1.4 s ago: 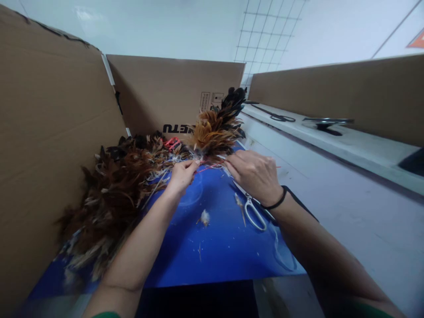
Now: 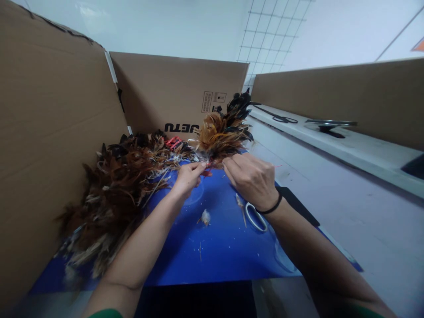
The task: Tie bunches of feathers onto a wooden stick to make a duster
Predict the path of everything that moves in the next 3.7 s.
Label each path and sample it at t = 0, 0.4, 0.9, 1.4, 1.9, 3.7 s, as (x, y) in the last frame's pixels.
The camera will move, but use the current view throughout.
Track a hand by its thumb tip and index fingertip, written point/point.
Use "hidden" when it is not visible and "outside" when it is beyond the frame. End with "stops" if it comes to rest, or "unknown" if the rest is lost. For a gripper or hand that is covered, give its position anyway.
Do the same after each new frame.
feather duster on wooden stick: (221, 134) (223, 136) (235, 174) (266, 190) (251, 156) (239, 133)
left hand: (208, 161)/(210, 168) (209, 163)/(203, 176) (215, 174)/(215, 181) (226, 187)/(224, 193) (214, 171)/(211, 183) (212, 163)/(205, 176)
right hand: (229, 162)/(230, 170) (230, 162)/(230, 170) (228, 154)/(231, 159) (230, 164)/(227, 163) unknown

